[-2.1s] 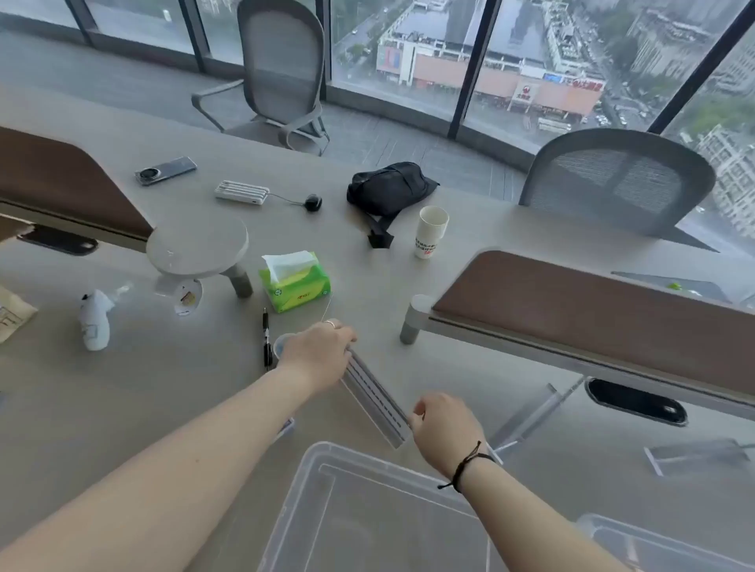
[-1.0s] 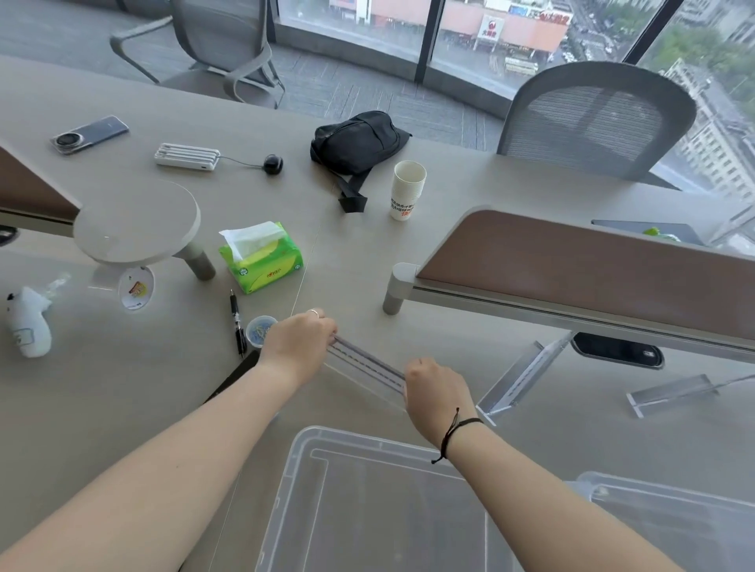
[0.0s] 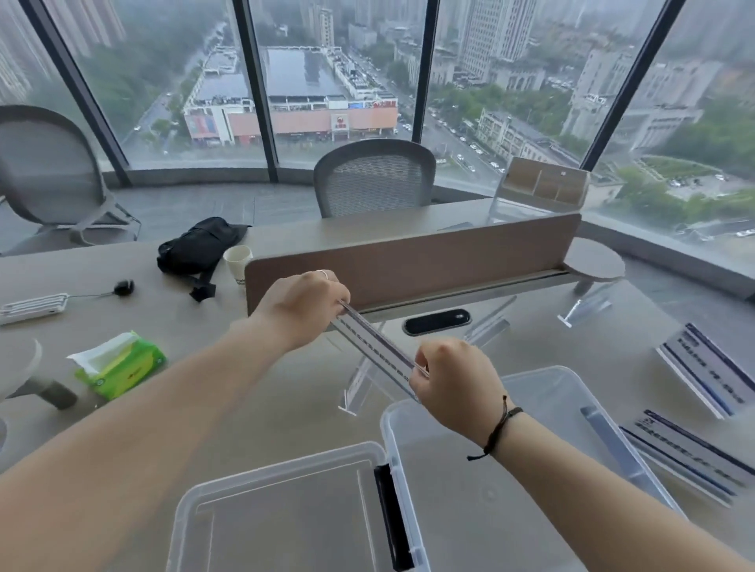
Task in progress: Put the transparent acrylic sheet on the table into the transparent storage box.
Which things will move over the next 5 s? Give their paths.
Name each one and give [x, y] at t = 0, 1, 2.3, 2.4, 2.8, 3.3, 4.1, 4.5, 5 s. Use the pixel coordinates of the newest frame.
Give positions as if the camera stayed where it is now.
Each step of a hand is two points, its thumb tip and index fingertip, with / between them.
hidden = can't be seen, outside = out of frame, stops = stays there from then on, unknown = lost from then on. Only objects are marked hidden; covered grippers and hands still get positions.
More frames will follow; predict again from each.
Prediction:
acrylic sign holder with printed card: [375, 351] [432, 494] [405, 516] [407, 515] [412, 506] stops
acrylic sign holder with printed card: [357, 384] [357, 384] [357, 384] [357, 384] [357, 384] [357, 384] [372, 363] [374, 362] [381, 367]
left hand: [340, 300]/[343, 309] [452, 434]/[448, 439] [408, 438]/[412, 443] [409, 441]/[411, 448] [433, 444]/[428, 448] [363, 367]/[360, 380] [352, 365]/[347, 372] [349, 373]/[349, 378] [355, 363]/[347, 371]
right hand: [421, 363]/[428, 372] [514, 562]/[519, 561] [463, 559]/[462, 556] [463, 561]/[462, 560] [450, 569]/[459, 571] [423, 401]/[420, 385] [395, 330]/[376, 322] [402, 329]/[389, 331] [415, 337]/[411, 345]

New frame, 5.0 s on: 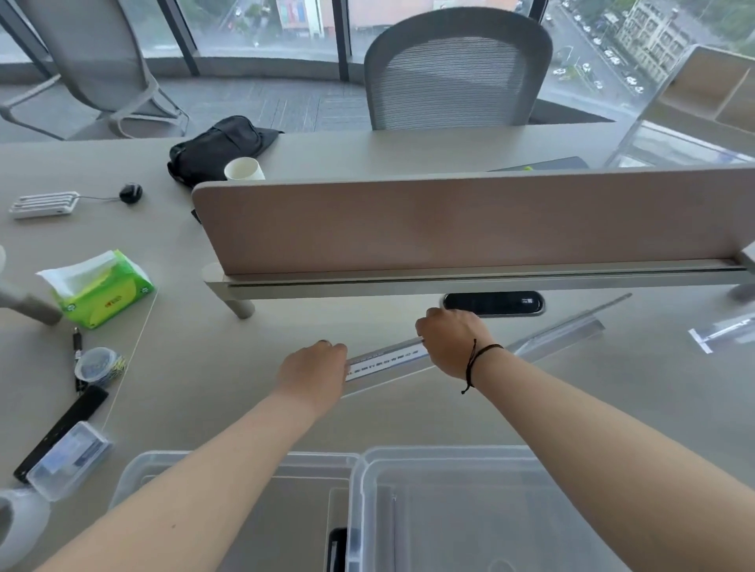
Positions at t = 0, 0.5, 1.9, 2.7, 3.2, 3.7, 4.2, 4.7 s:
acrylic sign holder with printed card: [386, 363] [386, 364] outside outside outside outside outside outside
left hand: [346, 355]/[336, 361] [336, 357]/[330, 368] [509, 424]/[465, 424] [494, 526]/[474, 519] [464, 529]/[447, 512] [444, 532]/[433, 513] [425, 532]/[416, 519] [435, 540]/[446, 512]
right hand: [442, 332]/[435, 342] [450, 335]/[441, 348] outside outside outside outside outside outside

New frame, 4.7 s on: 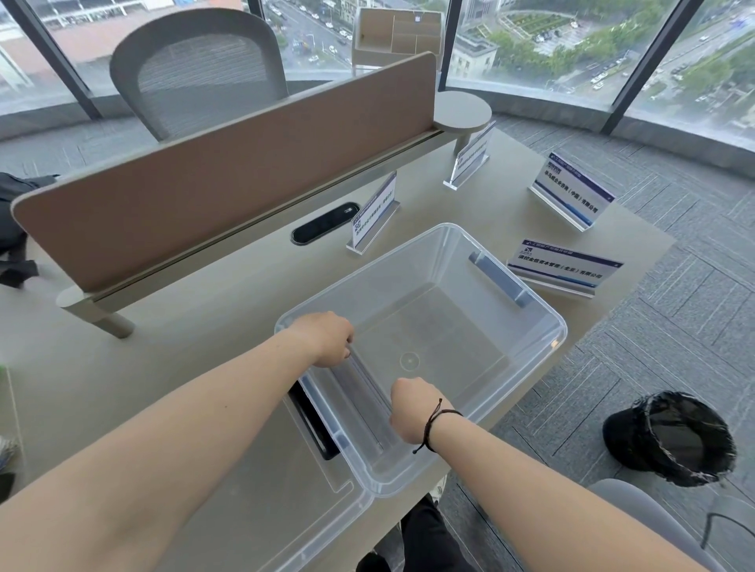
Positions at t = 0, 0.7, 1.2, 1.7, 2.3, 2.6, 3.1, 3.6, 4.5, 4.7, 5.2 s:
acrylic sign holder with printed card: [564, 268] [564, 268] [564, 268] [564, 268] [548, 277] [549, 278] [554, 274] [570, 232] [467, 256] [451, 280] [432, 327]
left hand: [349, 347]/[351, 336] [353, 323]/[350, 319] [414, 277]/[409, 283] [550, 219]/[539, 218] [547, 239]/[538, 237] [530, 242]/[535, 246] [528, 242]/[535, 250] [537, 199]/[543, 208] [415, 213]/[415, 225] [397, 234]/[400, 247] [384, 267]/[384, 281]
right hand: [407, 409]/[406, 413] [400, 394]/[407, 398] [421, 326]/[422, 324] [564, 230]/[559, 234] [626, 258]/[608, 252] [623, 267]/[617, 271] [629, 262]/[623, 264] [640, 230]/[654, 230] [538, 258]/[554, 261] [511, 292]/[518, 293] [481, 347]/[490, 343]

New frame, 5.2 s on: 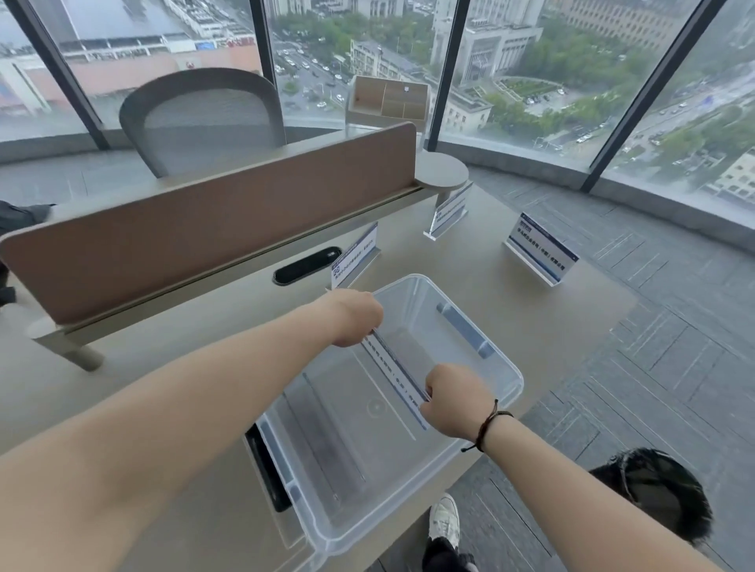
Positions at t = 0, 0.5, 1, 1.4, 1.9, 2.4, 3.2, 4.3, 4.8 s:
acrylic sign holder with printed card: [394, 377] [368, 408] [363, 416] [359, 418] [357, 420] [356, 419] [359, 410] stops
left hand: [351, 317]/[350, 330] [333, 363]/[333, 373] [337, 369]/[332, 376] [326, 370]/[323, 378] [322, 375]/[328, 378] [324, 368]/[332, 369] [441, 281]/[434, 292] [534, 219]/[544, 212] [519, 225]/[524, 230]
right hand: [438, 401]/[443, 399] [406, 427]/[401, 430] [396, 444]/[391, 444] [392, 445]/[388, 448] [390, 444]/[385, 448] [389, 440]/[389, 444] [448, 306]/[450, 312] [584, 253]/[577, 252] [588, 244]/[579, 249]

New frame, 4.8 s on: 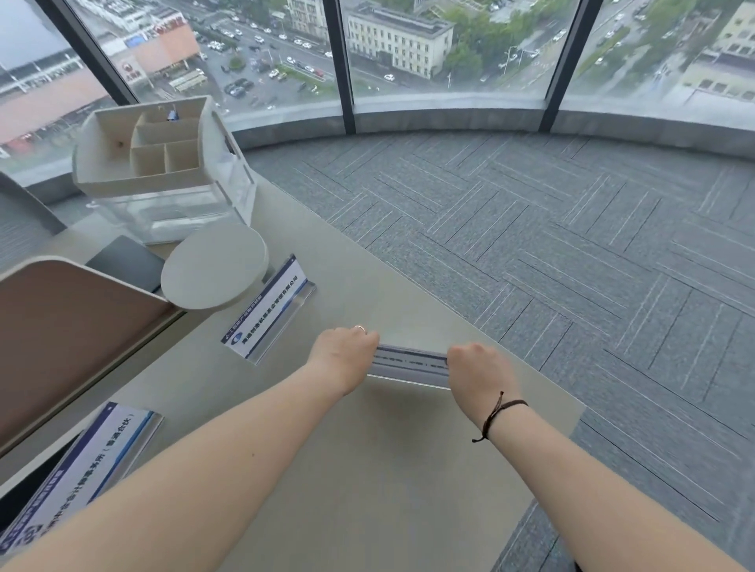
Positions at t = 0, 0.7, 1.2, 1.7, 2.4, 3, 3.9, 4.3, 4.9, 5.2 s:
acrylic sign holder with printed card: [409, 366] [408, 373] [334, 403] [92, 571] outside outside outside outside outside outside
left hand: [346, 347]/[362, 346] [340, 361]/[353, 363] [257, 385]/[267, 389] outside outside outside outside outside outside outside
right hand: [467, 362]/[457, 365] [462, 365]/[459, 374] [394, 394]/[398, 414] outside outside outside outside outside outside outside

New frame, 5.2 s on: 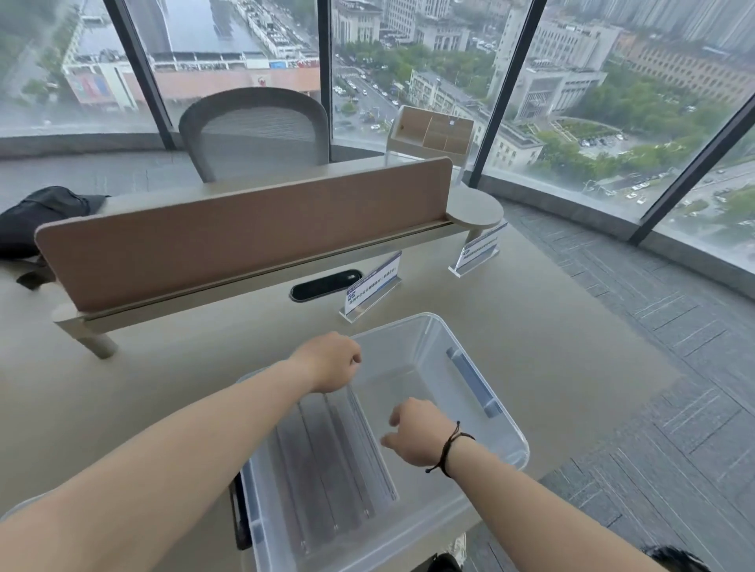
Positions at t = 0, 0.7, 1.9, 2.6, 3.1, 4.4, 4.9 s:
acrylic sign holder with printed card: [372, 287] [372, 287] [376, 288] [387, 281] [413, 264] [423, 396] [405, 420]
left hand: [354, 360]/[358, 363] [374, 268]/[375, 278] [357, 280]/[358, 287] [367, 260]/[363, 267] [388, 238]/[382, 246] [392, 336]/[392, 346] [377, 366]/[379, 375]
right hand: [383, 436]/[396, 428] [427, 271]/[421, 272] [412, 264]/[408, 266] [429, 266]/[432, 268] [460, 249]/[465, 259] [464, 415]/[483, 429] [441, 446]/[446, 452]

